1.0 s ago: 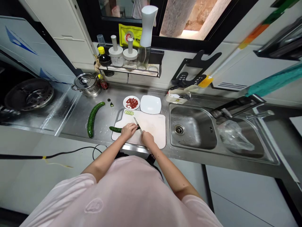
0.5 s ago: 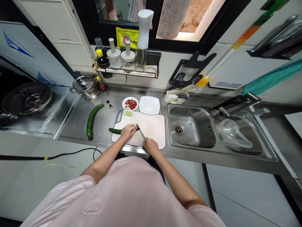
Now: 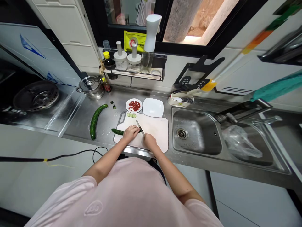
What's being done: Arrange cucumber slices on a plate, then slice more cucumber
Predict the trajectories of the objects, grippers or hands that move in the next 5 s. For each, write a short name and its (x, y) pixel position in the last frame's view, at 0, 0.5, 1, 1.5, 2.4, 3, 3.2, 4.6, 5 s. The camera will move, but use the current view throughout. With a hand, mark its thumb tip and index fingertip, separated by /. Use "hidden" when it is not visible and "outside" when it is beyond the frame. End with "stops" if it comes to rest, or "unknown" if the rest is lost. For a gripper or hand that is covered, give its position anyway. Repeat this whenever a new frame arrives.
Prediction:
kitchen cleaver with black handle: (141, 129) (143, 134) (142, 130) (142, 132) (141, 129) (144, 136) (144, 136) (145, 137) (146, 138)
right hand: (146, 137)/(145, 138) (148, 142)/(147, 142) (147, 139)/(146, 139) (147, 141)/(147, 141) (146, 138)/(145, 138) (150, 146)/(149, 145) (150, 146)/(149, 145) (150, 146)/(149, 146) (152, 148)/(151, 148)

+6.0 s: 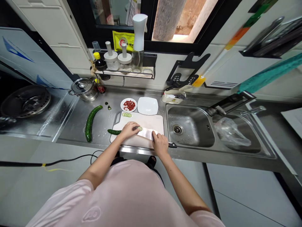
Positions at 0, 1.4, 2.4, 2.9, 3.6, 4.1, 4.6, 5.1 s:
kitchen cleaver with black handle: (148, 134) (148, 133) (147, 132) (146, 129) (139, 128) (139, 128) (140, 130) (141, 132)
thin round cucumber slice: (140, 129) (132, 115) stops
left hand: (140, 130)/(140, 127) (130, 116)/(131, 114) (130, 119)/(131, 118) (129, 125)/(130, 124) (135, 129)/(136, 128) stops
right hand: (153, 139)/(153, 132) (158, 141)/(158, 134) (157, 140)/(156, 134) (154, 136)/(153, 133) (145, 135)/(146, 136) (145, 136)/(145, 137) (146, 138)/(145, 138) (147, 141)/(147, 141)

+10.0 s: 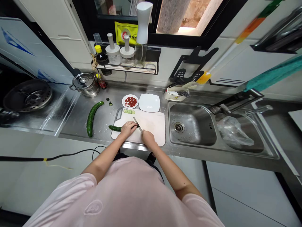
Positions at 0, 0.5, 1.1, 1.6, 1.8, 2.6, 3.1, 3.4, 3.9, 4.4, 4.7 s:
kitchen cleaver with black handle: (138, 125) (137, 124) (141, 130) (137, 123) (138, 125) (139, 125) (137, 122) (138, 125) (141, 131) (143, 132) (147, 129)
right hand: (144, 134)/(143, 134) (143, 133)/(142, 133) (146, 138)/(146, 138) (143, 132)/(142, 132) (144, 134)/(143, 134) (145, 135)/(144, 135) (142, 131)/(141, 131) (145, 134)/(144, 134) (147, 140)/(146, 140) (149, 140)/(149, 141) (153, 139)/(153, 138)

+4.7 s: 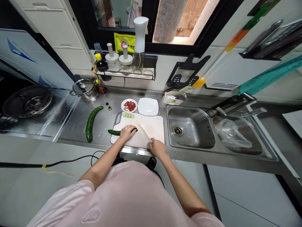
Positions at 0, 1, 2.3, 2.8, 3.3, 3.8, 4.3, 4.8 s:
kitchen cleaver with black handle: (145, 132) (146, 134) (149, 131) (149, 132) (148, 131) (149, 131) (147, 129) (144, 126)
thin round cucumber slice: hidden (141, 127) (134, 117) stops
left hand: (136, 130)/(137, 128) (142, 128)/(143, 126) (133, 117)/(134, 117) (133, 116)/(134, 115) (133, 118)/(134, 117) (133, 117)/(134, 117) (133, 123)/(133, 122) (134, 129)/(134, 128)
right hand: (152, 143)/(152, 142) (151, 142)/(150, 133) (156, 143)/(156, 136) (156, 143)/(156, 136) (155, 142)/(155, 135) (156, 142)/(155, 136) (153, 138)/(152, 135) (149, 136)/(149, 134)

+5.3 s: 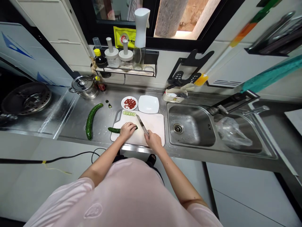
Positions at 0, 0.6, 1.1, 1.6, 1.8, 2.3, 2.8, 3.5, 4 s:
kitchen cleaver with black handle: (143, 125) (140, 127) (140, 128) (140, 130) (142, 131) (141, 130) (138, 126) (140, 129) (138, 126)
right hand: (146, 134)/(147, 134) (146, 135)/(146, 136) (145, 136)/(146, 136) (146, 138)/(146, 138) (148, 140)/(147, 140) (147, 138)/(146, 139) (144, 135)/(144, 135) (146, 138)/(145, 138) (143, 135)/(143, 135)

